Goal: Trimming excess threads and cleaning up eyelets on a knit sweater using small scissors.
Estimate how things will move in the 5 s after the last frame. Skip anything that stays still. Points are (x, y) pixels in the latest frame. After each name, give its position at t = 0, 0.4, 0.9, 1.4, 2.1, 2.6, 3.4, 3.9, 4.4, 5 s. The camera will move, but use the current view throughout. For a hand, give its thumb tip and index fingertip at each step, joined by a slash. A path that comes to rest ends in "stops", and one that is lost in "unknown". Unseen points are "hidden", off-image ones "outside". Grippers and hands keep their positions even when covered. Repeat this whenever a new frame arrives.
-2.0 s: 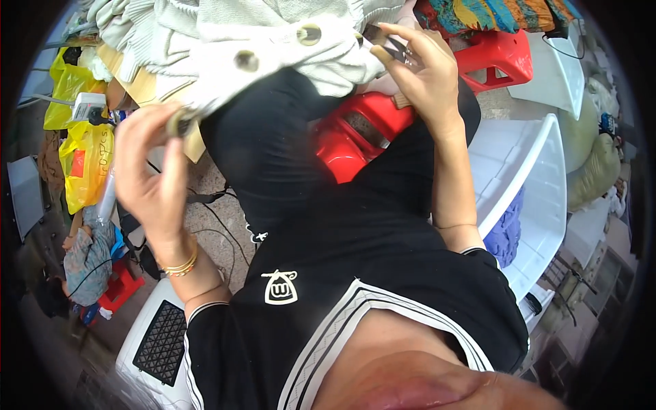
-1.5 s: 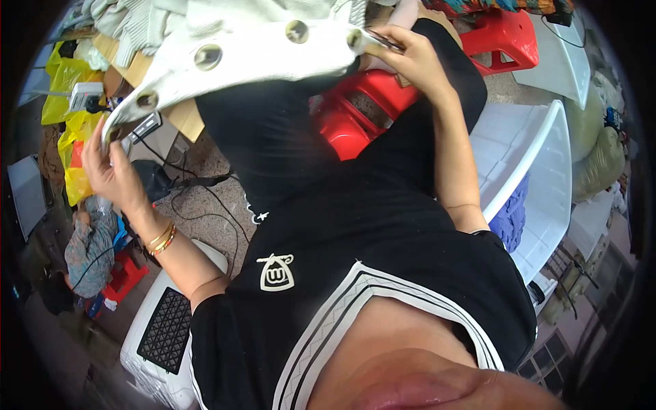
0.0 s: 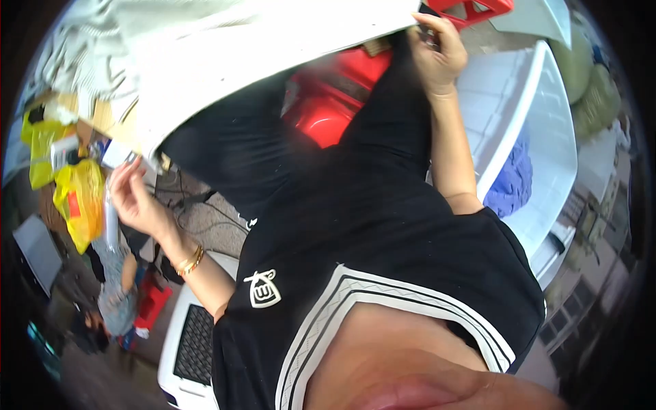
small thread scissors: (426, 36) (426, 46) (373, 36) (155, 161) hidden hidden hidden (440, 14) (378, 13) outside
off-white buttoned knit sweater: (246, 41) (239, 47) (222, 70) (179, 112) (210, 14) outside outside hidden hidden hidden
left hand: (132, 170)/(128, 167) (136, 164)/(148, 149) (130, 174)/(122, 152) (132, 187)/(116, 168) (195, 129)/(117, 95) unknown
right hand: (411, 26)/(418, 15) (414, 33)/(418, 21) (346, 41)/(348, 8) (182, 158)/(138, 157) outside unknown

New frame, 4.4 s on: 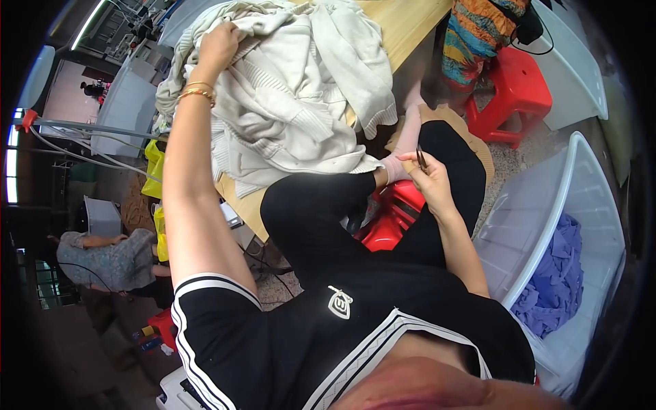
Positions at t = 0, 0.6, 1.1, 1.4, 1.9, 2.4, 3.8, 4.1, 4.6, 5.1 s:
small thread scissors: (421, 160) (350, 101) hidden hidden hidden (380, 140) (277, 196) (282, 193) (283, 183) (278, 184)
off-white buttoned knit sweater: (246, 23) (191, 122) (161, 181) (169, 199) (339, 160) (300, 203) (282, 222) (285, 221) (288, 216) (286, 215)
left hand: (240, 32)/(236, 29) (144, 242)/(154, 227) (117, 339)/(105, 300) (120, 355)/(97, 328) (281, 228)/(277, 219) (259, 219)/(251, 210) (265, 206)/(260, 197) (272, 208)/(269, 198) (269, 199)/(265, 194) (264, 198)/(262, 194)
right hand: (408, 162)/(402, 156) (334, 106)/(334, 59) (282, 42)/(259, 31) outside (445, 55)/(435, 44) (369, 149)/(348, 114) (282, 205)/(267, 184) (283, 198)/(268, 186) (277, 193)/(271, 186) (272, 192)/(267, 184)

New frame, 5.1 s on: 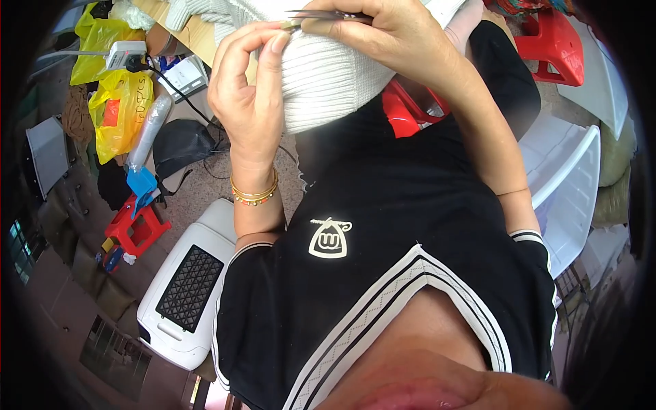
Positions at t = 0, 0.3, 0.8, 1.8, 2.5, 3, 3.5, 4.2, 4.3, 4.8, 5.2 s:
small thread scissors: (333, 15) (331, 13) (345, 28) (320, 24) (318, 26) (339, 23) (425, 29) (386, 25) (376, 25) (389, 26) (345, 10)
off-white buttoned knit sweater: (328, 72) (327, 69) (324, 75) (323, 77) (326, 79) (331, 74) (305, 49) (321, 49) (327, 55) (343, 55) (324, 59)
left hand: (281, 39)/(277, 33) (284, 38)/(278, 30) (282, 29)/(275, 30) (288, 30)/(280, 30) (290, 36)/(282, 37) (287, 36)/(281, 15) (210, 75)/(212, 62) (285, 30)/(287, 5) (295, 37)/(295, 10) (316, 11)/outside (283, 10)/outside
right hand: (318, 27)/(306, 12) (319, 22)/(311, 14) (342, 45)/(339, 2) (348, 29)/(338, 1) (348, 47)/(345, 28) (353, 29)/(352, 7) (416, 47)/(412, 7) (386, 47)/(371, 9) (374, 46)/(359, 5) (382, 45)/(377, 10) (357, 26)/outside

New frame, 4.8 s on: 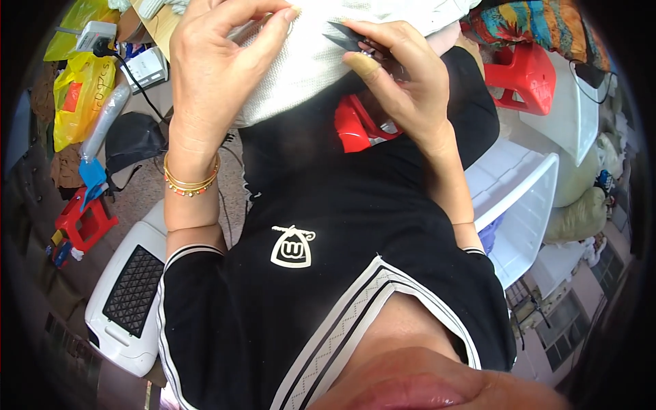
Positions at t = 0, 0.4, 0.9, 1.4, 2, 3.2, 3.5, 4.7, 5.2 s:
small thread scissors: (357, 42) (315, 20) (311, 16) (330, 17) (336, 27) (336, 22) (418, 45) (338, 52) (325, 47)
off-white buttoned knit sweater: (302, 67) (281, 69) (280, 69) (291, 66) (297, 63) (297, 63) (292, 60) (288, 76) (279, 76)
left hand: (285, 17)/(288, 4) (250, 12)/(261, 0) (244, 19)/(246, 4) (260, 37)/(269, 25) (275, 24)/(268, 18) (257, 41)/(236, 18) (214, 59)/(214, 51) (257, 23)/(262, 9) (233, 26)/(243, 12)
right hand: (346, 61)/(349, 24) (323, 38)/outside (308, 34)/outside (305, 24)/(300, 4) (319, 46)/(323, 10) (341, 30)/outside (394, 48)/(401, 15) (338, 61)/(346, 20) (322, 56)/(331, 24)

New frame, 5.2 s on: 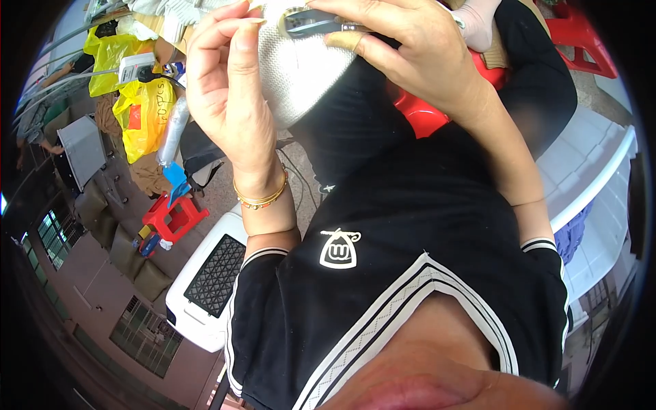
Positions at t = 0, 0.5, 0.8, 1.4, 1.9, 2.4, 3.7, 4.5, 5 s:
small thread scissors: (328, 24) (380, 35) (399, 28) (341, 21) (335, 27) (337, 25) (346, 25) (343, 28) (329, 23)
off-white buttoned knit sweater: (299, 67) (322, 57) (333, 41) (305, 62) (305, 67) (308, 65) (319, 62) (307, 62) (302, 66)
left hand: (230, 36)/(235, 19) (303, 25)/outside (312, 16)/outside (247, 12)/outside (244, 19)/(252, 6) (272, 41)/(265, 22) (278, 27)/(287, 7) (277, 10)/outside (255, 10)/outside
right hand: (333, 34)/outside (380, 56)/(365, 12) (392, 50)/outside (352, 38)/outside (341, 43)/(320, 3) (345, 41)/(325, 0) (355, 45)/(336, 8) (345, 45)/(326, 10) (333, 37)/(314, 2)

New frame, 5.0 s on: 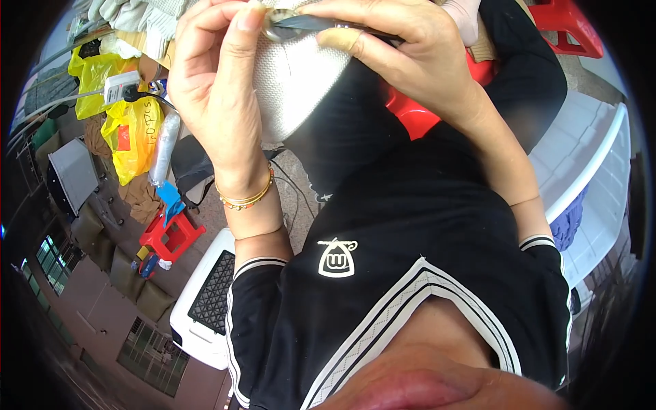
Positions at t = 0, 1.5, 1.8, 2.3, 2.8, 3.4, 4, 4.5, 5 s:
small thread scissors: (323, 25) outside outside (314, 26) (304, 21) (441, 9) (387, 1) (338, 10) outside
off-white buttoned knit sweater: (295, 72) (312, 55) (312, 53) (300, 68) (302, 67) (295, 44) (288, 49) (303, 47) (304, 44)
left hand: (243, 15)/(247, 3) (281, 33)/(264, 25) (282, 25)/(267, 23) (262, 25)/(252, 29) (257, 35)/(252, 36) (215, 102)/(211, 89) (254, 71)/(231, 49) (291, 42)/(272, 16) (288, 29)/(270, 16)
right hand: (328, 40)/(306, 3) (307, 10)/outside (309, 14)/(301, 2) (326, 37)/outside (317, 29)/outside (388, 15)/outside (364, 15)/outside (328, 16)/outside (313, 7)/outside

